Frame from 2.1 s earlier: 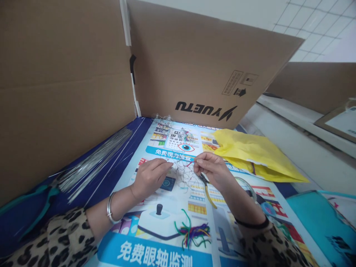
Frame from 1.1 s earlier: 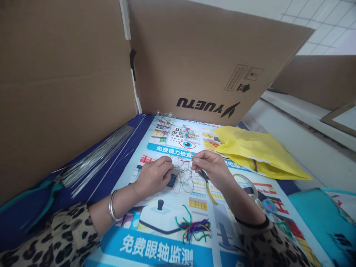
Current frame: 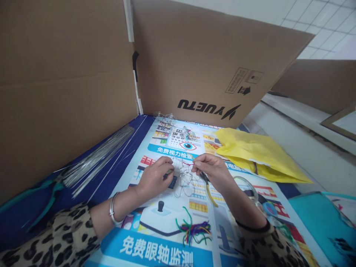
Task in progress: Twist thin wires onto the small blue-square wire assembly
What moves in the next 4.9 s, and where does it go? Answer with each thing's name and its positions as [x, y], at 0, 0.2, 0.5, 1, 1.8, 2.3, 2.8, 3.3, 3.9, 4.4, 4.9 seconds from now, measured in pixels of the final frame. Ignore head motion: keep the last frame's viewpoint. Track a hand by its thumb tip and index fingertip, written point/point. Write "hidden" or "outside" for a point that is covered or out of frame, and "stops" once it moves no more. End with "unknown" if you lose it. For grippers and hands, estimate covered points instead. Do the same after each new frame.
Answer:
looped silver wire assembly: [183, 177] [183, 177] [183, 178] [177, 179] [174, 175] [168, 178] [168, 181] [165, 184] [166, 179] [164, 176] [166, 173]
yellow-handled pliers: [208, 187] [208, 187] [208, 189] hidden hidden [217, 187] stops
left hand: [170, 172]/[174, 171] [169, 171]/[174, 170] [169, 170]/[173, 170] [166, 175]/[168, 174] [162, 174]/[167, 173] [153, 174]/[156, 175] [156, 173]/[158, 165] [142, 182]/[151, 181] [152, 159]/[156, 162] [159, 156]/[159, 158] [159, 158]/[161, 160]
right hand: [195, 163]/[195, 165] [196, 164]/[196, 165] [195, 168]/[194, 170] [187, 183]/[185, 185] [187, 179]/[184, 179] [181, 179]/[178, 179] [181, 180]/[179, 181] [181, 180]/[180, 181] [181, 175]/[180, 176] [177, 176]/[177, 177] [179, 174]/[179, 175]

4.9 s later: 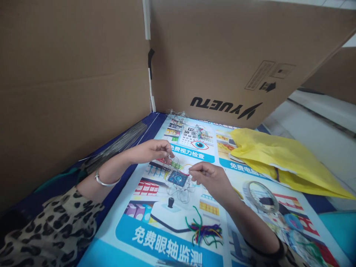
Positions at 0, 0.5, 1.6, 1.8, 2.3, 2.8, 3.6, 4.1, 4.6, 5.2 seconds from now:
looped silver wire assembly: [178, 171] [180, 170] [181, 171] [182, 170] [180, 168] [178, 167] [177, 162] [177, 159] [176, 156] [173, 153]
left hand: [171, 155]/[173, 157] [171, 155]/[171, 158] [171, 163]/[173, 165] [170, 163]/[174, 166] [168, 162]/[174, 167] [166, 168]/[174, 168] [162, 165]/[171, 165] [162, 165]/[171, 164] [163, 164]/[171, 163] [164, 161]/[170, 160]
right hand: [191, 172]/[190, 174] [194, 166]/[194, 168] [195, 168]/[195, 169] [195, 168]/[196, 170] [193, 170]/[193, 171] [190, 173]/[189, 173] [189, 175]/[188, 171] [193, 172]/[191, 175] [183, 156]/[182, 155] [177, 156]/[178, 152]

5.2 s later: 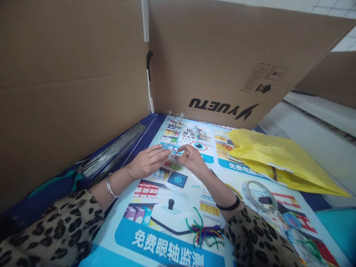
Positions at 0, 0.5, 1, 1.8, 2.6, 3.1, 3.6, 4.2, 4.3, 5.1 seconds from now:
looped silver wire assembly: [173, 154] [174, 153] [176, 151] [174, 157] [176, 160] [173, 158] [173, 158] [173, 160] [173, 161] [174, 165]
left hand: [164, 162]/[170, 161] [165, 160]/[170, 160] [166, 154]/[174, 150] [161, 154]/[167, 155] [171, 161]/[173, 162] [169, 165]/[175, 167] [170, 171]/[181, 171] [163, 152]/[166, 149] [163, 152]/[165, 151] [161, 154]/[163, 157]
right hand: [176, 158]/[178, 153] [178, 153]/[178, 152] [181, 150]/[182, 152] [180, 155]/[183, 158] [181, 155]/[182, 155] [175, 164]/[179, 168] [179, 162]/[178, 170] [182, 162]/[181, 170] [183, 161]/[182, 170] [189, 167]/[187, 173]

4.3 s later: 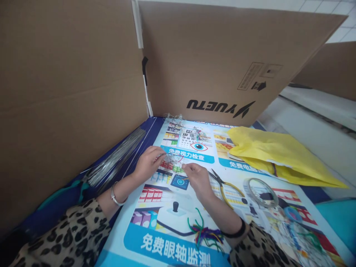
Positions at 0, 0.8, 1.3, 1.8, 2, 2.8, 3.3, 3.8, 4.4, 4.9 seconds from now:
looped silver wire assembly: [175, 164] [176, 169] [174, 171] [174, 171] [174, 171] stops
left hand: [165, 156]/[167, 155] [163, 159]/[164, 161] [161, 162]/[163, 163] [161, 162]/[163, 164] [161, 163]/[163, 164] [162, 164]/[164, 165] [167, 166]/[167, 161] [173, 160]/[173, 162] [168, 159]/[170, 162] [166, 160]/[169, 164]
right hand: [184, 164]/[184, 172] [190, 170]/[189, 176] [188, 175]/[187, 179] stops

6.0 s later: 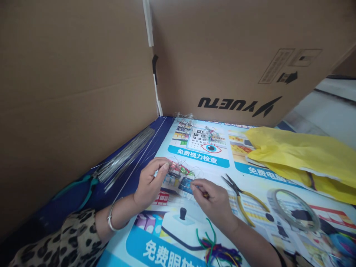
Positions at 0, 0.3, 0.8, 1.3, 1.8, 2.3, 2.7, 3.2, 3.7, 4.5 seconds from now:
right hand: [194, 186]/[191, 188] [194, 186]/[191, 187] [196, 185]/[192, 186] [196, 185]/[193, 187] [195, 186]/[192, 187] [195, 187]/[192, 187] [193, 190]/[190, 189] [191, 192]/[189, 191] stops

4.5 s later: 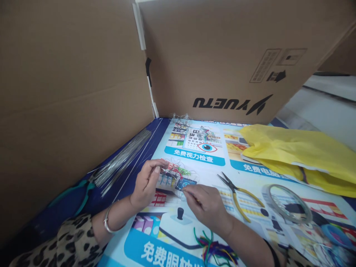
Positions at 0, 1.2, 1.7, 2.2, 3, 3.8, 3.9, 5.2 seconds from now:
left hand: [158, 169]/[165, 165] [163, 166]/[167, 163] [166, 167]/[167, 164] [163, 174]/[166, 168] [164, 175]/[167, 169] [159, 171]/[161, 163] [158, 171]/[159, 164] [161, 179]/[168, 169]
right hand: [187, 193]/[184, 192] [190, 185]/[189, 186] [190, 185]/[189, 186] [188, 191]/[185, 190] [189, 191]/[185, 190] [191, 182]/[191, 184] stops

